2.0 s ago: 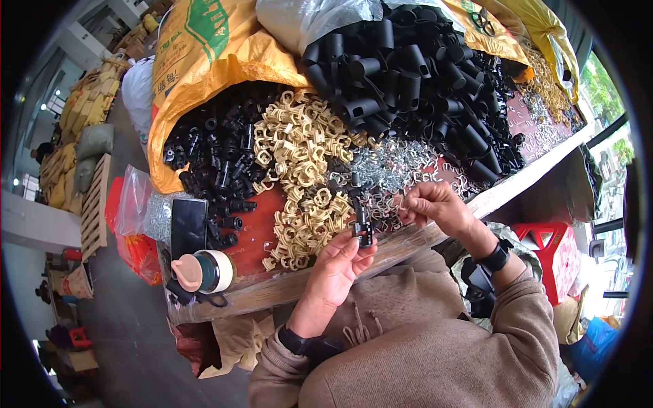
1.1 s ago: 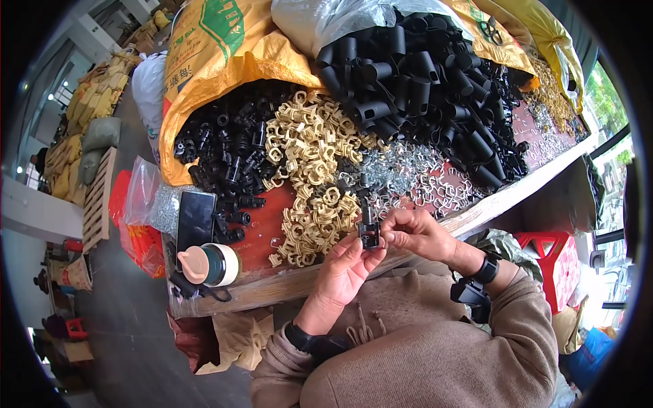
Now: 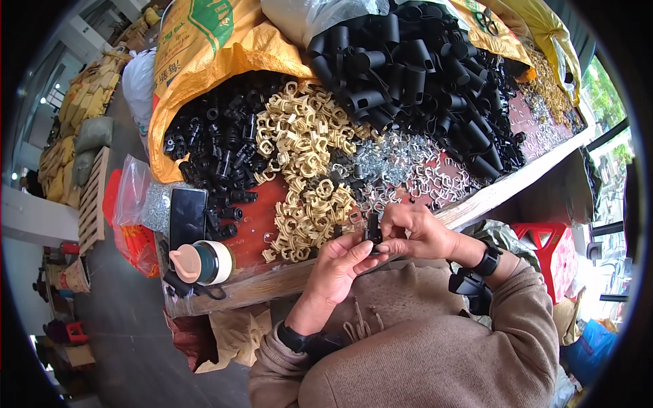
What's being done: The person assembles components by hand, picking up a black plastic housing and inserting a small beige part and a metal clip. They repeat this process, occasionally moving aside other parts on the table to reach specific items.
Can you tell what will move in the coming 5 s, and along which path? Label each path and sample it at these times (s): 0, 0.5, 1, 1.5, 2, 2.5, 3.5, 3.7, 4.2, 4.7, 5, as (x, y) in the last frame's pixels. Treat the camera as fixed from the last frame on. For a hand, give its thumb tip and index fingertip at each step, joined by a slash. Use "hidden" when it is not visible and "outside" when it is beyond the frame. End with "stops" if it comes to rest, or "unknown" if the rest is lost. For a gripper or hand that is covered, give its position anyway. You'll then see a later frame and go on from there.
black plastic housing core: (373, 233) (338, 224) (334, 220) (344, 221) (351, 222) (333, 213) (353, 207) (350, 207) (357, 228) (351, 221) (347, 216)
beige plastic ring part: hidden hidden (351, 206) (362, 207) (352, 229) (336, 221) (356, 219) (353, 217) (349, 222) (345, 227) (343, 230)
left hand: (365, 244)/(375, 235) (331, 233)/(336, 229) (328, 231)/(333, 225) (339, 231)/(341, 225) (342, 232)/(349, 225) (334, 224)/(331, 212) (353, 223)/(355, 209) (349, 222)/(349, 206) (348, 231)/(355, 219) (354, 229)/(362, 223) (338, 223)/(346, 224)
right hand: (385, 249)/(388, 239) (360, 206)/(353, 196) (359, 209)/(353, 201) (364, 200)/(363, 207) (357, 227)/(358, 223) (388, 220)/(382, 215) (376, 213)/(365, 201) (375, 218)/(368, 211) (370, 238)/(367, 219) (382, 243)/(373, 219) (478, 180)/(485, 167)

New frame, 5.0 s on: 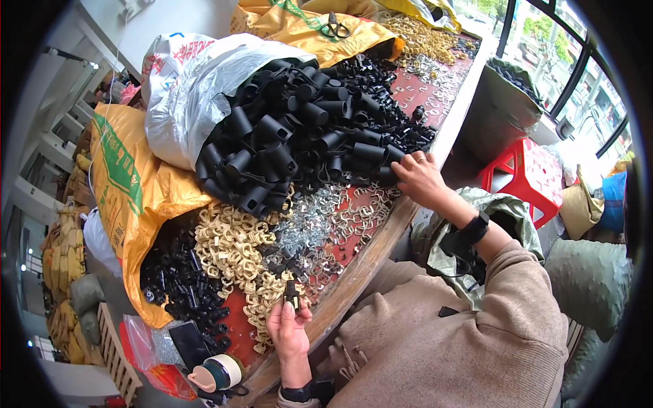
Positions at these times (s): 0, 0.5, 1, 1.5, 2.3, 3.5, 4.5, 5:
black plastic housing core: (291, 295) (297, 288) (313, 301) hidden hidden hidden hidden hidden
beige plastic ring part: (294, 306) (300, 299) (306, 306) (312, 311) hidden hidden hidden hidden
black cylindrical sleeve: (391, 174) (332, 211) (316, 298) (321, 306) (319, 312) hidden hidden hidden
left hand: (286, 304)/(294, 300) (296, 300)/(297, 286) (303, 310)/(305, 297) (314, 314)/(313, 301) (319, 308)/(321, 295) (235, 314)/(219, 306) (222, 311)/(214, 312) (250, 308)/(268, 299)
right hand: (394, 186)/(391, 172) (343, 204)/(330, 187) (330, 306)/(301, 289) (337, 311)/(314, 295) (334, 318)/(315, 300) (493, 214)/(497, 207) (364, 241)/(361, 240) (361, 242)/(357, 240)

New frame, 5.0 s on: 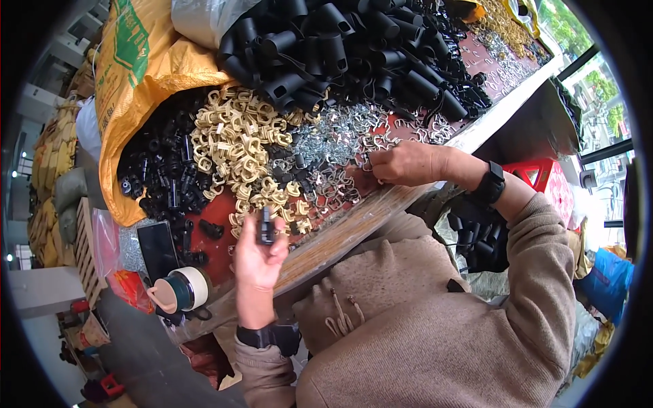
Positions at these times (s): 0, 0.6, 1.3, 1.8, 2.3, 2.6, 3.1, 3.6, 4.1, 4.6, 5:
black plastic housing core: (265, 226) (313, 218) (286, 211) (289, 202) (301, 203) (304, 209) (281, 207) (288, 206) (308, 202) (299, 207) (296, 207)
silver metal clip: hidden (325, 210) (299, 198) (300, 197) hidden hidden hidden hidden hidden hidden hidden
left hand: (241, 216)/(265, 210) (322, 224)/(318, 209) (303, 206)/(300, 204) (284, 206)/(297, 193) (292, 215)/(302, 197) (304, 222)/(312, 205) (276, 219)/(282, 210) (283, 217)/(289, 209) (298, 215)/(308, 204) (286, 222)/(297, 208) (286, 222)/(295, 208)
right hand: (388, 178)/(384, 173) (327, 216)/(332, 225) (305, 198)/(306, 208) (304, 196)/(306, 195) (315, 217)/(314, 210) (318, 220)/(320, 213) (385, 136)/(383, 128) (364, 161)/(361, 154) (329, 200)/(326, 200) (324, 207)/(325, 208) (321, 203)/(327, 204)

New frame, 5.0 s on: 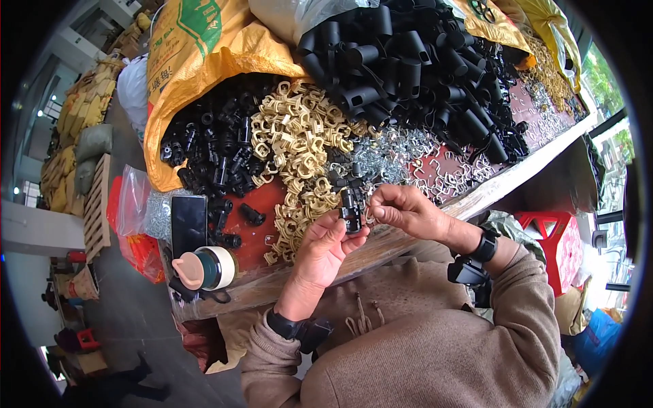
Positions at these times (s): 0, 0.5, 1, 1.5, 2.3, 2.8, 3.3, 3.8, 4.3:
black plastic housing core: (350, 212) (358, 215) (362, 225) (357, 219) (368, 221) (363, 221) (357, 227) (313, 220) (337, 216)
left hand: (338, 224)/(349, 212) (348, 227)/(355, 215) (350, 233)/(364, 221) (347, 231)/(355, 216) (361, 238)/(368, 223) (354, 237)/(361, 222) (344, 236)/(353, 226) (303, 232)/(312, 225) (326, 226)/(335, 217)
right hand: (374, 213)/(378, 215) (374, 208)/(378, 211) (376, 222)/(376, 225) (373, 232)/(374, 224) (384, 240)/(386, 234) (376, 244)/(374, 235) (365, 244)/(366, 228) (357, 216)/(355, 202) (369, 197)/(371, 204)

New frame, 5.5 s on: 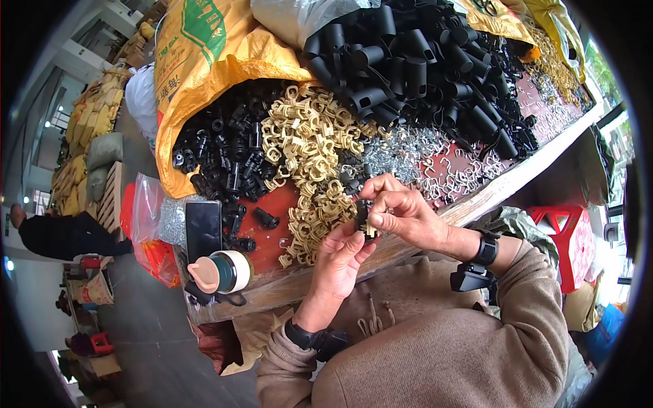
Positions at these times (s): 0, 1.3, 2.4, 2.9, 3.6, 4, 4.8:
black plastic housing core: (363, 216) (331, 206) (364, 214) (369, 215) (374, 216) (372, 222) (371, 227)
beige plastic ring part: (369, 228) (337, 216) (366, 225) (368, 226) (369, 228) (365, 232) (359, 230)
small black plastic piece: hidden (371, 181) (372, 224) hidden hidden hidden hidden
black cylindrical sleeve: (505, 144) (505, 144) (505, 144) (505, 144) (506, 135) (475, 120) (397, 221)
left hand: (357, 234)/(360, 220) (330, 219)/(334, 211) (361, 227)/(364, 213) (359, 231)/(369, 221) (362, 226)/(367, 214) (357, 231)/(365, 217) (357, 235)/(362, 218)
right hand: (374, 223)/(374, 220) (370, 187)/(369, 180) (378, 228)/(374, 217) (379, 237)/(372, 220) (501, 145)/(509, 128) (499, 112)/(487, 95) (391, 242)/(385, 207)

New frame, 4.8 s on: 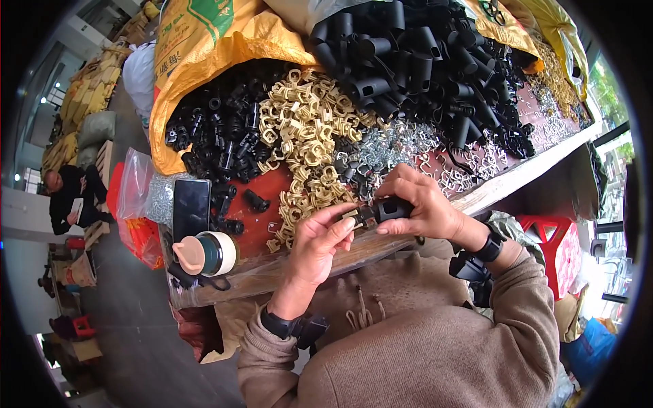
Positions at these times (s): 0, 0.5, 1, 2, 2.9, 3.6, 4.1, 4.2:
beige plastic ring part: (353, 217) (366, 230) hidden hidden hidden hidden hidden hidden
black cylindrical sleeve: (393, 209) (387, 231) (386, 239) (524, 252) hidden hidden hidden hidden
black plastic housing core: hidden hidden (258, 199) hidden (342, 223) (335, 235) (343, 221) (351, 225)
left hand: (351, 221)/(356, 205) (369, 236)/(371, 220) (373, 236)/(377, 222) (267, 205)/(256, 197) (339, 233)/(346, 218) (353, 222)/(347, 215) (353, 205)/(349, 196) (354, 208)/(349, 199)
right hand: (385, 231)/(382, 195) (383, 251)/(374, 210) (377, 264)/(369, 215) (527, 249)/(533, 243) (407, 205)/(405, 202) (357, 208)/(354, 214) (353, 201)/(355, 207) (357, 202)/(356, 207)

